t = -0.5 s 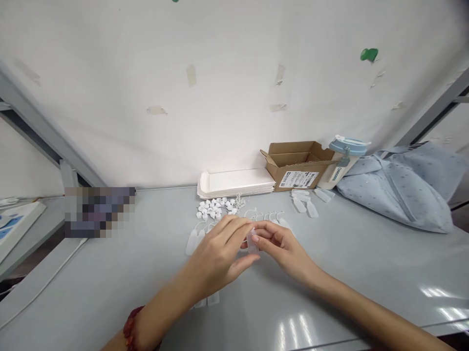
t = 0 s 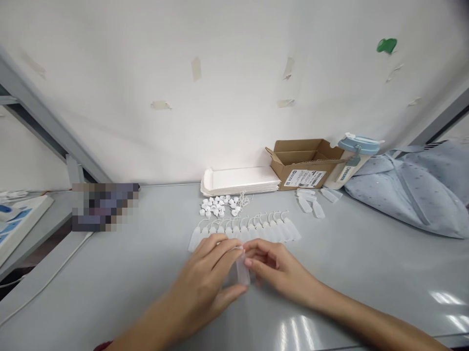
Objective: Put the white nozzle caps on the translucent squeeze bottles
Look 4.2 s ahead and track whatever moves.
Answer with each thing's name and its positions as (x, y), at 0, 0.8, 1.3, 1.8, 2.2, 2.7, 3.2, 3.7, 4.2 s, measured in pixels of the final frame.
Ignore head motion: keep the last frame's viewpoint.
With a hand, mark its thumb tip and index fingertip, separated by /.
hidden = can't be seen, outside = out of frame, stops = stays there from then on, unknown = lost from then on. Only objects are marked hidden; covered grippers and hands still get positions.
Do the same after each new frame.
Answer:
translucent squeeze bottle: (243, 270) (223, 289) (227, 290) stops
white nozzle cap: (240, 251) (231, 262) (225, 269) (225, 269) (225, 269) (225, 269) (225, 269) hidden hidden
translucent squeeze bottle: (318, 210) (318, 210) (318, 210) (318, 210) (318, 210) (317, 209) (312, 196) (254, 243) (261, 250)
white nozzle cap: hidden hidden hidden hidden (240, 192) (239, 189) (220, 201) (244, 232) (253, 242)
left hand: (243, 280)/(249, 256) (219, 300)/(234, 277) (232, 206)/(232, 213) (242, 195)/(244, 202) (243, 188)/(242, 192) (244, 190)/(242, 192) (222, 203)/(223, 203) (238, 234)/(246, 237) (251, 246)/(256, 245)
right hand: (245, 262)/(237, 258) (233, 307)/(234, 286) (276, 211)/(277, 216) (311, 197)/(308, 195) (315, 202)/(320, 200) (313, 205)/(316, 205) (309, 201)/(308, 202) (257, 254)/(251, 242) (256, 264)/(253, 239)

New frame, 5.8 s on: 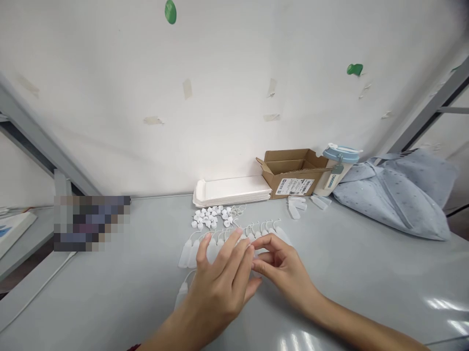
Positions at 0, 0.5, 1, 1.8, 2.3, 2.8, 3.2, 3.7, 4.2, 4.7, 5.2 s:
translucent squeeze bottle: (251, 267) (250, 271) (233, 319) (227, 306) (229, 301) stops
white nozzle cap: (245, 254) (246, 252) (233, 294) (229, 286) (226, 281) stops
translucent squeeze bottle: (293, 211) (293, 211) (293, 211) (293, 211) (293, 211) (293, 211) (295, 211) (281, 211) (251, 248) (250, 252) (250, 258)
white nozzle cap: hidden hidden hidden hidden hidden hidden (237, 212) (229, 214) (240, 241) (242, 244) (244, 249)
left hand: (255, 270)/(257, 252) (247, 276)/(254, 260) (222, 330)/(232, 305) (223, 314)/(231, 293) (225, 299)/(230, 281) (232, 216)/(238, 217) (235, 221)/(241, 227) (231, 218)/(231, 217) (236, 243)/(236, 237) (241, 245)/(245, 245) (246, 250)/(249, 250)
right hand: (247, 259)/(252, 252) (249, 261)/(251, 255) (239, 295)/(239, 304) (240, 300)/(236, 297) (246, 275)/(246, 279) (295, 208)/(295, 205) (294, 212)/(295, 210) (280, 214)/(277, 213) (252, 254)/(245, 244) (253, 259)/(244, 247) (251, 268)/(244, 244)

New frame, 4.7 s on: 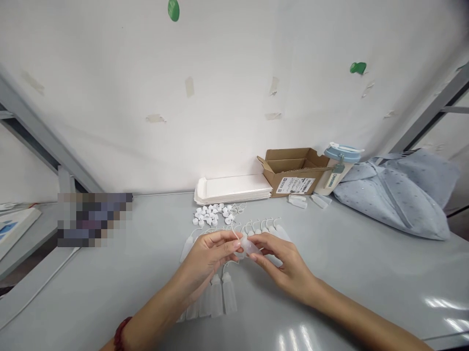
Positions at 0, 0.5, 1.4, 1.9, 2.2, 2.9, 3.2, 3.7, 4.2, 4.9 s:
translucent squeeze bottle: (251, 248) (251, 254) (253, 265) (246, 307) (241, 297) stops
white nozzle cap: (243, 241) (245, 245) hidden hidden hidden hidden (236, 276) stops
translucent squeeze bottle: (299, 204) (299, 204) (299, 204) (299, 204) (299, 204) (299, 204) (299, 204) (299, 202) (296, 204) (249, 259)
white nozzle cap: hidden hidden hidden hidden hidden hidden hidden (239, 206) (231, 205) (243, 245)
left hand: (241, 241)/(245, 242) (247, 246)/(249, 246) (249, 270)/(257, 246) (240, 318)/(251, 287) (238, 307)/(247, 279) (235, 278)/(240, 259) (232, 212)/(234, 215) (241, 206)/(242, 211) (236, 199)/(231, 208) (239, 237)/(243, 243)
right hand: (253, 255)/(245, 243) (252, 263)/(244, 240) (251, 256)/(251, 252) (257, 287)/(252, 298) (252, 286)/(243, 283) (252, 285)/(248, 291) (283, 211)/(282, 217) (298, 206)/(293, 201) (295, 207)/(290, 202) (250, 261)/(244, 249)

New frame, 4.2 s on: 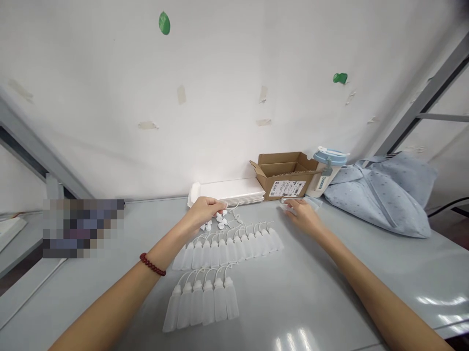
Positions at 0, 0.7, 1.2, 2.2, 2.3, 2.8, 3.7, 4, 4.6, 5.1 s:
translucent squeeze bottle: (287, 207) (238, 264) (243, 256) (249, 295) (249, 306) (241, 298) stops
white nozzle cap: (224, 210) (235, 250) (241, 243) (247, 275) (248, 286) (244, 283) (237, 278) stops
left hand: (228, 204)/(224, 213) (230, 242)/(234, 248) (233, 246)/(246, 245) (249, 304)/(256, 279) (247, 318)/(253, 294) (241, 310)/(245, 290) (227, 260)/(227, 250) (224, 216)/(228, 219) (227, 205)/(235, 206) (221, 201)/(228, 203)
right hand: (287, 210)/(283, 205) (240, 266)/(235, 253) (245, 255)/(239, 241) (251, 287)/(258, 296) (255, 307)/(266, 316) (251, 304)/(256, 305) (254, 264)/(265, 273) (294, 203)/(290, 203) (310, 207)/(304, 199) (309, 201)/(305, 194)

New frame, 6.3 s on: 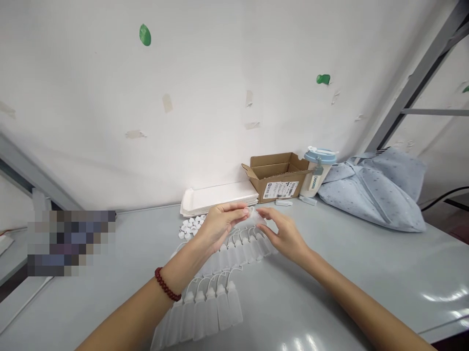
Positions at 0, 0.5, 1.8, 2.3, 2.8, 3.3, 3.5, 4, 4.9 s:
translucent squeeze bottle: (259, 218) (258, 223) (248, 308) (244, 304) stops
white nozzle cap: (248, 212) (250, 219) hidden hidden (240, 284) stops
translucent squeeze bottle: (284, 203) (284, 203) (284, 203) (284, 203) (284, 203) (283, 203) (281, 203) (269, 219) (272, 245)
white nozzle cap: hidden hidden hidden hidden hidden (229, 213) (225, 213) (222, 243) (230, 252)
left hand: (248, 211)/(249, 207) (255, 217)/(256, 220) (248, 322)/(255, 301) (244, 319)/(249, 301) (224, 227)/(230, 227) (231, 214)/(235, 216) (226, 213)/(230, 213) (222, 242)/(222, 245) (229, 254)/(231, 254)
right hand: (259, 224)/(254, 213) (257, 228)/(252, 212) (259, 304)/(269, 313) (254, 302)/(260, 307) (271, 214)/(270, 220) (288, 209)/(279, 201) (287, 209)/(280, 202) (265, 222)/(261, 217) (264, 261)/(261, 244)

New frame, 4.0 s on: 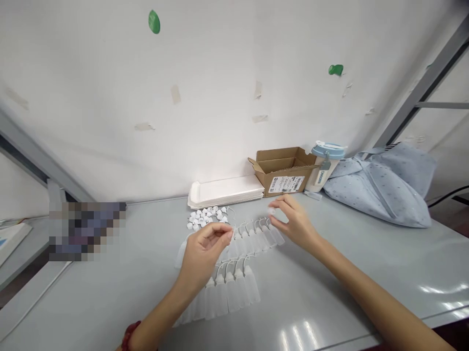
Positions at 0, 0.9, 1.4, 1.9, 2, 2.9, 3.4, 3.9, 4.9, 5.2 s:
translucent squeeze bottle: (276, 212) (279, 236) (297, 283) (263, 244) (259, 250) (256, 256) (254, 256) (255, 256) (262, 287) (263, 287)
white nozzle cap: (232, 232) (239, 241) (243, 249) (244, 250) (243, 249) (247, 252) (245, 251) (251, 241) hidden hidden
left hand: (232, 232)/(232, 234) (239, 242)/(240, 243) (242, 248)/(243, 250) (245, 247)/(246, 248) (244, 246)/(244, 246) (251, 252)/(249, 254) (247, 248)/(244, 259) (256, 267)/(257, 241) (263, 300)/(268, 281) (268, 303)/(268, 278)
right hand: (272, 214)/(268, 210) (271, 251)/(268, 235) (309, 286)/(296, 277) (260, 257)/(271, 242) (255, 262)/(267, 246) (249, 267)/(259, 251) (251, 262)/(243, 251) (253, 246)/(243, 244) (271, 290)/(276, 290) (273, 291)/(279, 290)

